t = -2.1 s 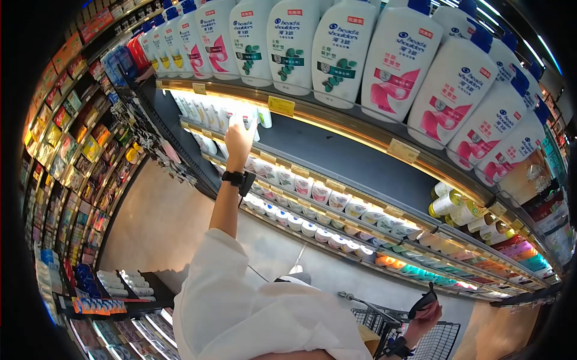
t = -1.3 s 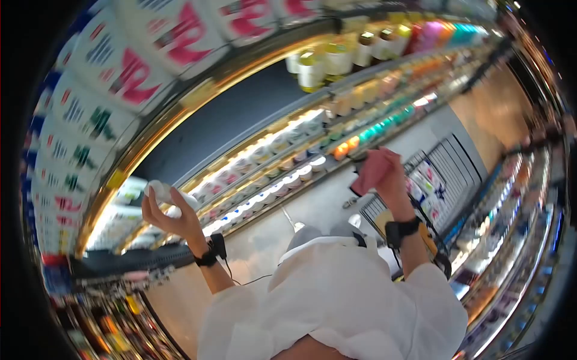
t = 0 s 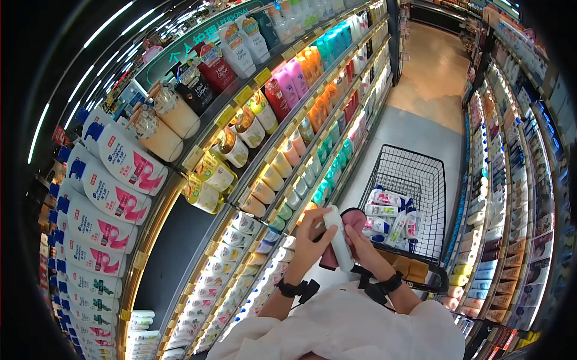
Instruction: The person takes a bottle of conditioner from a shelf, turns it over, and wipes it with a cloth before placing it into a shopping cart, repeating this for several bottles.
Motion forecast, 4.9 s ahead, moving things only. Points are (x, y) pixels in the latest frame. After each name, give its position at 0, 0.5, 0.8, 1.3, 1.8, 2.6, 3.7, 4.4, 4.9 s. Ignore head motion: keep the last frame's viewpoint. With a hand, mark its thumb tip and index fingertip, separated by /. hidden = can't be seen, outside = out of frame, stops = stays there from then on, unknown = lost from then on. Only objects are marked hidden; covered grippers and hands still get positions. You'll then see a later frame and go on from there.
pink cloth with black trim: (348, 229) (306, 240) (294, 257) (301, 268) (319, 247) (327, 224) (308, 245) (300, 235) (280, 251)
white conditioner tube with green label: (338, 238) (276, 238) (256, 253) (271, 255) (302, 241) (293, 243) (281, 245) (295, 261) (265, 242)
left hand: (333, 228)/(328, 211) (265, 238)/(252, 220) (240, 250)/(227, 233) (269, 268)/(256, 249) (288, 279)/(289, 252) (279, 267)/(272, 249) (293, 276)/(275, 255) (289, 280)/(274, 259) (286, 274)/(271, 253)
right hand: (349, 224)/(338, 233) (293, 253)/(294, 243) (277, 275)/(276, 263) (274, 274)/(275, 251) (289, 258)/(287, 249) (307, 228)/(307, 221) (289, 263)/(287, 245) (303, 241)/(301, 233) (294, 250)/(282, 232)

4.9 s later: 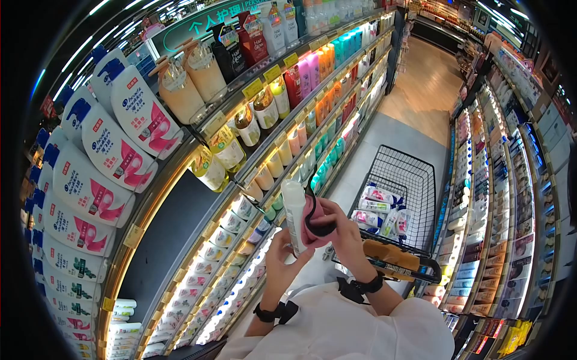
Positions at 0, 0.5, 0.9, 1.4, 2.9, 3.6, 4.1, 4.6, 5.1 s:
pink cloth with black trim: (316, 222) (308, 231) (308, 227) (303, 265) (318, 234) (392, 198) (406, 180) (394, 194) (393, 215)
white conditioner tube with green label: (296, 216) (312, 218) (313, 211) (287, 244) (299, 215) (380, 209) (385, 195) (378, 209) (375, 218)
left hand: (312, 252)/(295, 230) (314, 256)/(301, 233) (311, 252)/(294, 231) (289, 249)/(287, 229) (283, 212)/(294, 199) (387, 222)/(375, 205) (379, 212)/(371, 200) (364, 226)/(367, 203) (277, 263)/(266, 253)
right hand: (335, 219)/(317, 205) (312, 238)/(316, 204) (303, 237)/(308, 216) (305, 267)/(295, 248) (320, 243)/(323, 222) (396, 197)/(393, 195) (407, 179)/(405, 174) (396, 189)/(392, 189) (390, 210)/(386, 207)

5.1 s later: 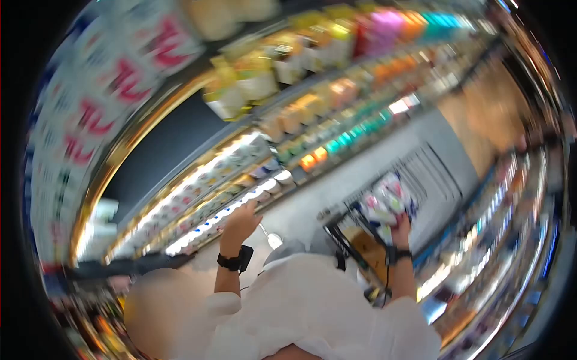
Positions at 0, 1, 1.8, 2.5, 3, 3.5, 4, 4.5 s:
pink cloth with black trim: (400, 220) (376, 178) (330, 191) (240, 212) (324, 231) (325, 231) (317, 196) (316, 201)
white conditioner tube with green label: hidden (101, 218) (101, 223) (223, 208) (318, 219) (327, 218) (325, 188) (314, 200)
left hand: (262, 219)/(256, 203) (105, 209)/(105, 213) (104, 215)/(94, 220) (233, 216)/(222, 193) (320, 210)/(333, 187) (320, 210)/(330, 178) (300, 223)/(301, 195) (291, 230)/(290, 196)
right hand: (400, 214)/(398, 209) (377, 185)/(384, 175) (340, 194)/(343, 181) (237, 224)/(237, 196) (304, 246)/(310, 230) (313, 236)/(319, 203) (305, 202)/(310, 186) (318, 199)/(322, 186)

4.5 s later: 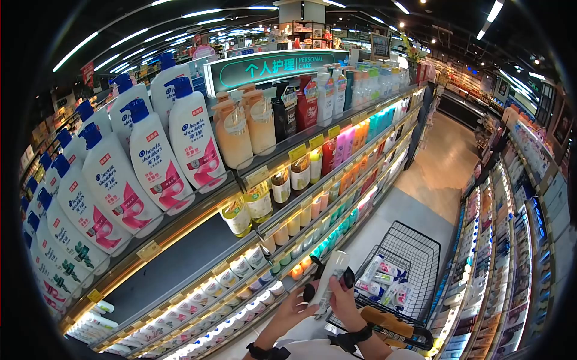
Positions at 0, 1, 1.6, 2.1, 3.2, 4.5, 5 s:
pink cloth with black trim: (330, 282) (327, 280) (321, 292) (343, 276) (342, 283) (303, 318) (294, 308)
white conditioner tube with green label: (328, 282) (321, 280) (325, 277) (320, 293) (319, 295) (288, 300) (270, 295)
left hand: (317, 307)/(306, 286) (313, 310)/(300, 281) (306, 309)/(304, 291) (315, 315)/(305, 298) (312, 313)/(307, 302) (300, 300)/(302, 294) (283, 292)/(281, 289)
right hand: (331, 279)/(331, 270) (334, 276)/(328, 271) (320, 293)/(320, 277) (351, 275)/(346, 264) (348, 283)/(341, 275) (297, 321)/(296, 295) (292, 310)/(287, 304)

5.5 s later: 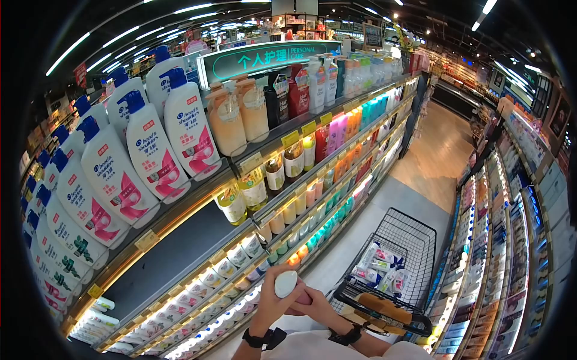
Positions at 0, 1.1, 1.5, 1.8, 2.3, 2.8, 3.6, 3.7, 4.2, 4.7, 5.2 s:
pink cloth with black trim: (298, 301) (299, 311) (309, 310) (330, 279) (364, 258) (392, 252) (399, 248) (399, 251) (382, 272) (374, 257) (315, 258)
white conditioner tube with green label: (287, 284) (289, 280) (305, 283) (330, 272) (340, 275) (370, 263) (385, 256) (387, 259) (371, 274) hidden hidden
left hand: (302, 286)/(291, 271) (299, 275)/(294, 265) (311, 282)/(308, 277) (317, 290)/(307, 274) (335, 291)/(328, 274) (363, 278)/(360, 262) (355, 286)/(348, 272) (350, 283)/(341, 271) (344, 288)/(334, 274) (288, 289)/(286, 280) (171, 309)/(171, 305)
right hand: (289, 302)/(290, 288) (294, 311)/(291, 298) (302, 301)/(300, 293) (337, 268)/(330, 266) (374, 252)/(361, 250) (396, 248)/(394, 240) (401, 241)/(399, 241) (401, 244)/(399, 245) (383, 262)/(383, 267) (381, 249)/(376, 248) (323, 250)/(327, 258)

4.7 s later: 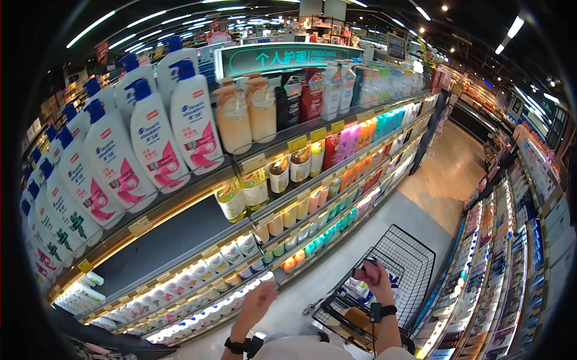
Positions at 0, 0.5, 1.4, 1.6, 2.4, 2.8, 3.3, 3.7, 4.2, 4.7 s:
pink cloth with black trim: (368, 274) (306, 268) (263, 287) (277, 284) (274, 276) (247, 271) (298, 297) (292, 322) (268, 290) (243, 292)
white conditioner tube with green label: hidden hidden (85, 296) (82, 295) (109, 291) (224, 283) (283, 282) (295, 296) (255, 297) (244, 292)
left hand: (274, 295)/(274, 285) (156, 295)/(156, 292) (85, 293)/(79, 296) (84, 289)/(76, 292) (112, 290)/(100, 284) (221, 282)/(208, 264) (280, 273)/(277, 254) (285, 276)/(293, 260) (253, 290)/(252, 272) (232, 314)/(225, 288)
right hand: (376, 267)/(371, 265) (316, 261)/(319, 269) (266, 289)/(262, 281) (279, 286)/(279, 274) (281, 274)/(279, 266) (253, 281)/(254, 265) (286, 303)/(289, 291) (304, 313)/(288, 299) (253, 303)/(255, 292) (234, 303)/(237, 287)

